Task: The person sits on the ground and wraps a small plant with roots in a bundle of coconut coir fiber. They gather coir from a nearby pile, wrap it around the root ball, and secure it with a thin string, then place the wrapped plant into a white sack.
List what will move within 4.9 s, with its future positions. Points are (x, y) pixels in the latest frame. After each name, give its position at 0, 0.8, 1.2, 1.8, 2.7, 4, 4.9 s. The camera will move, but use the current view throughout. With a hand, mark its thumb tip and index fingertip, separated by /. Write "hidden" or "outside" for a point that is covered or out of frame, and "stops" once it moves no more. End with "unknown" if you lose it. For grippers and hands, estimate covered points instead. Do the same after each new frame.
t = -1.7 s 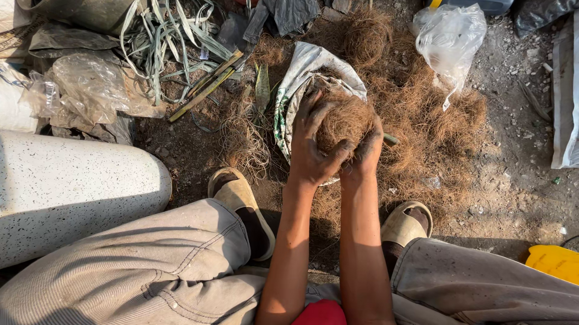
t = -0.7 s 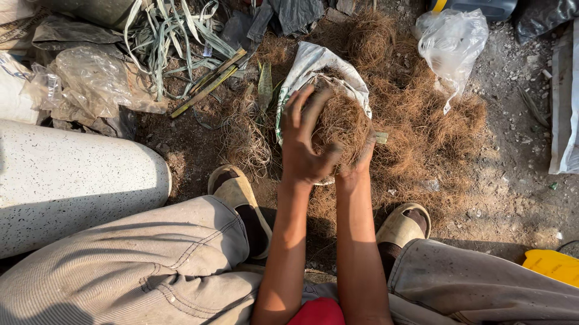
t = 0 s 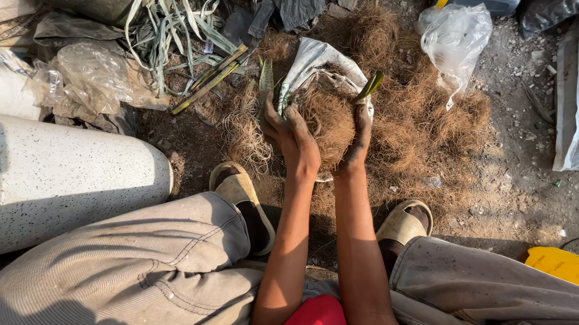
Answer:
small plant wrapped in brown coir: (326, 125) (309, 121) (326, 122) (345, 128) (363, 126) (349, 108) (350, 89)
loose tuft of brown coir: hidden hidden hidden hidden (403, 142) (350, 125) hidden
left hand: (293, 111)/(268, 96) (269, 107)/(298, 95) (309, 109)/(303, 105) (322, 123)/(333, 108) (341, 109)/(360, 102) (322, 106)/(344, 96) (352, 130)/(330, 101)
right hand: (363, 112)/(349, 98) (378, 98)/(370, 85) (356, 117)/(356, 103) (407, 111)/(400, 94) (405, 152)/(416, 135) (432, 135)/(390, 98) (358, 115)/(385, 97)

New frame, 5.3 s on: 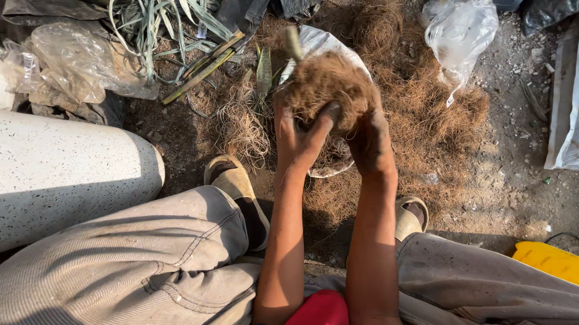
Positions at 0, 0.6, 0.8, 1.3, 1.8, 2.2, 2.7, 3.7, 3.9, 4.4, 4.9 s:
small plant wrapped in brown coir: (329, 88) (321, 103) (318, 104) (306, 106) (268, 99) (243, 100) (234, 96) (287, 81) (282, 80) (224, 102) (209, 108)
left hand: (336, 108)/(310, 83) (321, 109)/(295, 74) (318, 106)/(297, 74) (299, 108)/(284, 85) (235, 105)/(243, 91) (221, 123)/(225, 120) (221, 108)/(211, 133) (301, 99)/(258, 68) (289, 106)/(264, 84) (217, 112)/(202, 110) (198, 120)/(189, 129)
right hand: (367, 110)/(350, 87) (354, 95)/(341, 84) (353, 95)/(338, 85) (340, 92)/(335, 83) (298, 141)/(302, 124) (267, 138)/(286, 108) (282, 134)/(278, 122) (293, 120)/(303, 90) (287, 119)/(295, 86) (291, 100)/(293, 87) (264, 142)/(268, 135)

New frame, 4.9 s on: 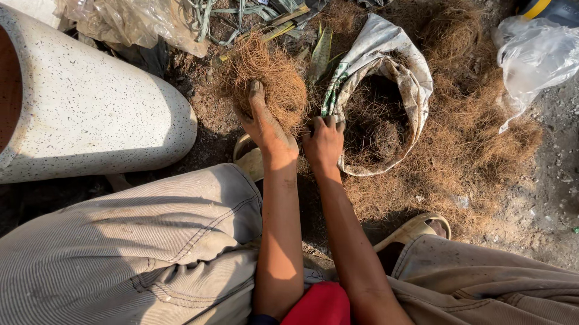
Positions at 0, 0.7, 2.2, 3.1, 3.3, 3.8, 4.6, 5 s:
small plant wrapped in brown coir: (269, 83) (329, 93) (349, 108) (336, 99) (353, 104) (352, 106) (356, 111) (370, 117)
left hand: (258, 95)/(239, 99) (288, 99)/(325, 84) (326, 97)/(359, 88) (304, 104)/(337, 71) (328, 98)/(368, 74) (330, 105)/(377, 95) (336, 102)/(376, 95) (339, 109)/(374, 104)
right hand: (307, 131)/(313, 124) (387, 91)/(380, 90) (513, 137)/(487, 152) (568, 162)/(542, 146) (479, 124)/(483, 110) (430, 120)/(427, 121) (405, 142)/(403, 134) (430, 127)/(426, 128)

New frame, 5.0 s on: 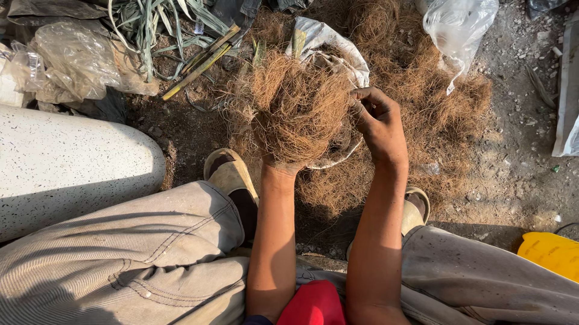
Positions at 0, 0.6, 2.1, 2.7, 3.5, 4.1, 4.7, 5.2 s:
small plant wrapped in brown coir: (299, 107) (313, 105) (326, 101) (306, 91) (330, 105) (328, 97) (338, 121) (303, 94)
left hand: (267, 107)/(299, 94) (274, 109)/(301, 102) (325, 125)/(308, 93) (321, 110)/(285, 94) (297, 112)/(311, 103) (316, 118)/(321, 104) (344, 132)/(343, 114) (326, 111)/(294, 81)
right hand: (352, 100)/(350, 102) (356, 98)/(355, 98) (373, 83)/(364, 92) (331, 127)/(327, 138) (362, 126)/(364, 111) (353, 100)/(352, 89) (380, 105)/(372, 105) (350, 96)/(344, 106)

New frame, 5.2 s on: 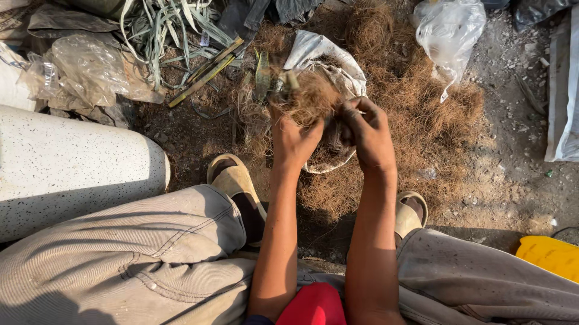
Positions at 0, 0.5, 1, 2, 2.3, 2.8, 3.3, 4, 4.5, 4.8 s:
small plant wrapped in brown coir: (303, 101) (274, 88) (291, 117) (284, 84) (302, 99) (316, 104) (306, 93) (302, 95) (301, 98) (301, 100)
thin pale string: hidden hidden (283, 187) (274, 64) (316, 87) (334, 110) (322, 101) (310, 101) (311, 101) (310, 106)
left hand: (325, 117)/(294, 89) (241, 102)/(245, 98) (298, 125)/(290, 106) (277, 125)/(266, 102) (257, 124)/(262, 115) (274, 133)/(285, 114) (266, 98)/(270, 89) (278, 99)/(276, 92) (267, 100)/(291, 84) (264, 100)/(286, 83)
right hand: (347, 103)/(342, 112) (291, 132)/(287, 130) (350, 90)/(344, 100) (300, 124)/(296, 118) (332, 113)/(323, 102) (346, 104)/(345, 96) (352, 93)/(350, 92) (368, 87)/(364, 96) (363, 88)/(371, 74) (377, 91)/(380, 86)

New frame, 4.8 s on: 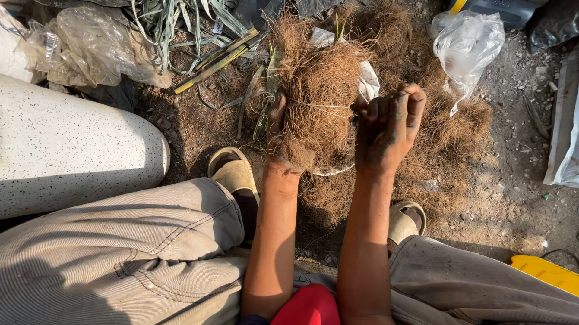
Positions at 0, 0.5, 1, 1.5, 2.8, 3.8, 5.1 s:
small plant wrapped in brown coir: (318, 99) (340, 99) (319, 65) (307, 63) (319, 67) (325, 80) (343, 65)
thin pale string: (327, 107) (347, 111) (336, 99) (329, 92) (329, 90) (333, 97) (345, 94)
left hand: (281, 94)/(305, 80) (307, 123)/(308, 86) (321, 102)/(289, 63) (319, 101)/(269, 60) (325, 97)/(289, 66) (304, 103)/(284, 82) (333, 103)/(300, 62)
right hand: (399, 99)/(402, 94) (423, 109)/(420, 111) (349, 107)/(353, 103) (338, 102)/(343, 94) (338, 98)/(344, 91) (350, 108)/(356, 100) (359, 100)/(365, 102)

